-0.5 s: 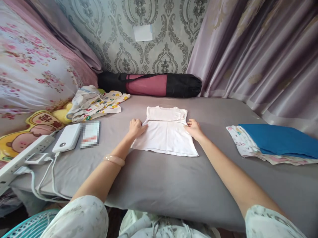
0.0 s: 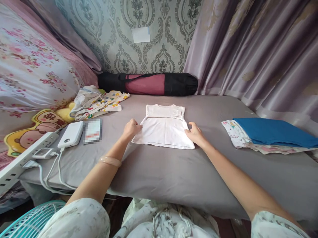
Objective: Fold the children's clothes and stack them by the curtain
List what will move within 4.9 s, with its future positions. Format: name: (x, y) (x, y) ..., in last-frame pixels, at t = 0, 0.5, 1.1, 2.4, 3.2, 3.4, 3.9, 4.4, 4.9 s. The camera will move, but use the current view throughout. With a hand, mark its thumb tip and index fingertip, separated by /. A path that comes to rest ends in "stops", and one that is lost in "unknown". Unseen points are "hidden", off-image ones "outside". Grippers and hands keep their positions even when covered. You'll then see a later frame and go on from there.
white child's shirt: (164, 127) (165, 127) (165, 119) (167, 114) stops
left hand: (141, 126)/(138, 126) (143, 136)/(143, 135) (140, 124)/(142, 123) (148, 105)/(147, 107) (160, 107)/(159, 105) (163, 110)/(163, 107) (162, 111)/(158, 108) (157, 111)/(153, 108) (156, 114)/(152, 109)
right hand: (186, 130)/(188, 124) (189, 144)/(186, 143) (190, 125)/(189, 127) (185, 108)/(186, 110) (175, 107)/(174, 105) (165, 111)/(163, 107) (166, 112)/(167, 108) (173, 112)/(177, 108) (177, 113)/(177, 109)

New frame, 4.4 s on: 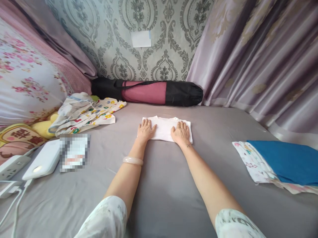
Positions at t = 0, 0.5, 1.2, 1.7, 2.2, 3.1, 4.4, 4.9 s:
left hand: (156, 125)/(151, 121) (155, 129)/(151, 122) (161, 140)/(155, 124) (153, 125)/(148, 121) (157, 125)/(151, 121) (164, 128)/(160, 122) (141, 122)/(143, 119) (137, 122)/(140, 119)
right hand: (174, 127)/(179, 122) (179, 128)/(179, 123) (179, 128)/(179, 123) (179, 127)/(184, 123) (176, 128)/(179, 123) (172, 128)/(174, 122) (156, 125)/(158, 119) (152, 124)/(155, 119)

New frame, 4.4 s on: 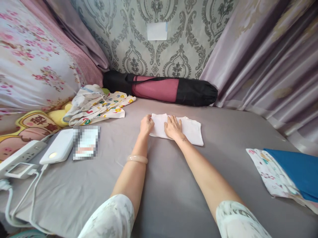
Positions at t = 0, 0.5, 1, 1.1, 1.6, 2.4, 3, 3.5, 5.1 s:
left hand: (150, 119)/(152, 116) (147, 119)/(149, 116) (146, 118)/(149, 116) (146, 118)/(148, 116) (145, 116)/(147, 114) (167, 125)/(166, 120) (168, 124)/(164, 120) (166, 124)/(162, 119) unknown
right hand: (166, 123)/(168, 118) (161, 122)/(164, 117) (157, 122)/(160, 118) (155, 121)/(158, 117) (150, 123)/(151, 117) (169, 126)/(168, 120) (175, 125)/(177, 120) (182, 125)/(186, 121) (194, 125)/(193, 121)

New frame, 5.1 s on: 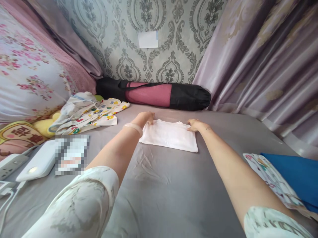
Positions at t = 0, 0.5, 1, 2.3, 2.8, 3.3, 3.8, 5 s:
white child's shirt: (169, 135) (168, 134) (170, 131) (168, 146) (168, 144) stops
right hand: (188, 130)/(187, 125) (187, 130)/(188, 127) (193, 124)/(193, 122) (201, 161)/(193, 160) (198, 139)/(194, 139) (188, 134)/(190, 136) unknown

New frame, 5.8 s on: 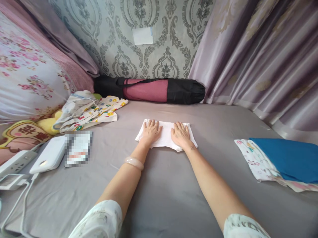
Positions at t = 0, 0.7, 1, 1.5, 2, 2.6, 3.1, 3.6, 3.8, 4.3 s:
left hand: (161, 127)/(159, 123) (157, 126)/(153, 122) (163, 130)/(159, 124) (160, 127)/(157, 124) (164, 130)/(164, 123) (163, 130)/(162, 124) (161, 129)/(160, 124) (158, 128)/(157, 123) (154, 126)/(151, 122) (152, 124)/(150, 121)
right hand: (173, 129)/(175, 124) (179, 128)/(182, 123) (170, 132)/(172, 124) (163, 135)/(165, 126) (170, 132)/(169, 124) (172, 131)/(172, 124) (174, 131)/(175, 124) (176, 130)/(178, 124) (180, 128)/(183, 123) (176, 128)/(177, 122)

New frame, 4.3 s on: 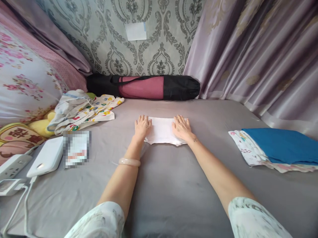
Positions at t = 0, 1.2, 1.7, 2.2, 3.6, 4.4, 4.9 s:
left hand: (150, 121)/(149, 118) (140, 123)/(142, 120) (138, 122)/(141, 119) (135, 121)/(137, 118) (149, 123)/(152, 118) (151, 125)/(155, 121) (151, 125)/(155, 122)
right hand: (174, 124)/(175, 118) (156, 125)/(159, 119) (149, 125)/(151, 119) (143, 125)/(145, 118) (157, 131)/(158, 124) (168, 125)/(170, 120) (174, 124)/(176, 119)

